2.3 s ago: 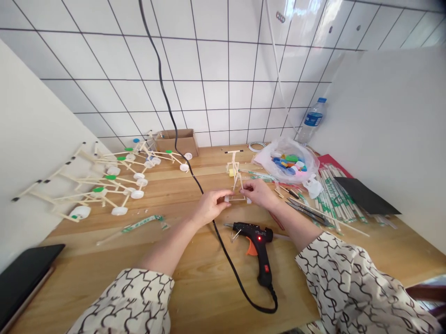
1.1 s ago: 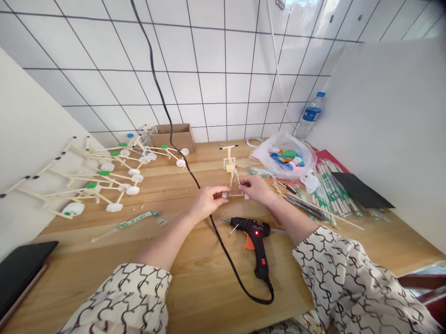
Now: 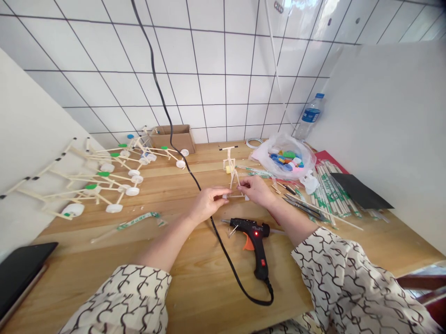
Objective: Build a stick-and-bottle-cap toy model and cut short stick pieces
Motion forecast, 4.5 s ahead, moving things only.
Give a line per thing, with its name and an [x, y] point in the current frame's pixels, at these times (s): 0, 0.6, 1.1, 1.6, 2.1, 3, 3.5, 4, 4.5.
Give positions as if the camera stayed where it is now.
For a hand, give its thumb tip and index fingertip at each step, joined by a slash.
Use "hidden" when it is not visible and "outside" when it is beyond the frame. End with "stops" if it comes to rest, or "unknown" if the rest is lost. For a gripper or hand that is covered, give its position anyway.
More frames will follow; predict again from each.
right hand: [238, 188]/[239, 193] [240, 188]/[239, 193] [240, 188]/[242, 193] [240, 188]/[241, 193] [240, 188]/[240, 192] [242, 185]/[240, 187] [259, 229]/[271, 242] [255, 247]/[266, 255] [257, 251]/[266, 253]

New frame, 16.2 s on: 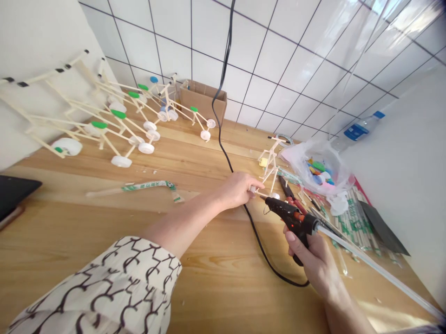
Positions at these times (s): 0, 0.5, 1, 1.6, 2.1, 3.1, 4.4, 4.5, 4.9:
black hot glue gun with orange trigger: hidden [301, 222] [323, 219] [321, 219] [319, 218] [318, 217] [275, 113] [263, 115] [250, 114]
left hand: [252, 193]/[265, 190] [253, 194]/[265, 189] [254, 196]/[264, 190] [254, 196]/[265, 189] [254, 196]/[264, 189] [254, 196]/[266, 190] [241, 172]/[228, 183] [236, 170]/[224, 180] [234, 158]/[229, 167]

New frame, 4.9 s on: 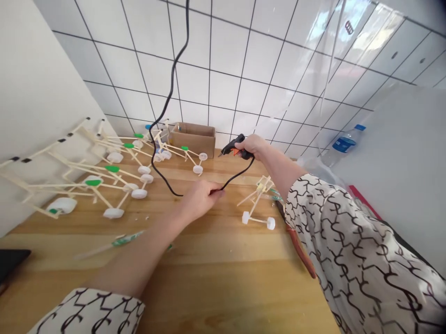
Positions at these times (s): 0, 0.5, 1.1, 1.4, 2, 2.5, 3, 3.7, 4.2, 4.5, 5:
black hot glue gun with orange trigger: [237, 145] [231, 164] stops
left hand: [225, 192]/[222, 201] [218, 196]/[218, 199] [245, 207]/[245, 206] [247, 207]/[245, 210] [261, 212]/[258, 216] [259, 213]/[256, 219] [258, 214]/[257, 219] [258, 214]/[256, 218] [259, 214]/[255, 218] [258, 223]/[254, 209] [248, 221]/[247, 215]
right hand: [232, 144]/[236, 146] [235, 158]/[236, 156] [271, 230]/[268, 215] [272, 230]/[267, 224] [271, 233]/[266, 224] [270, 233]/[267, 225] [267, 224]/[265, 222] [267, 222]/[267, 224] stops

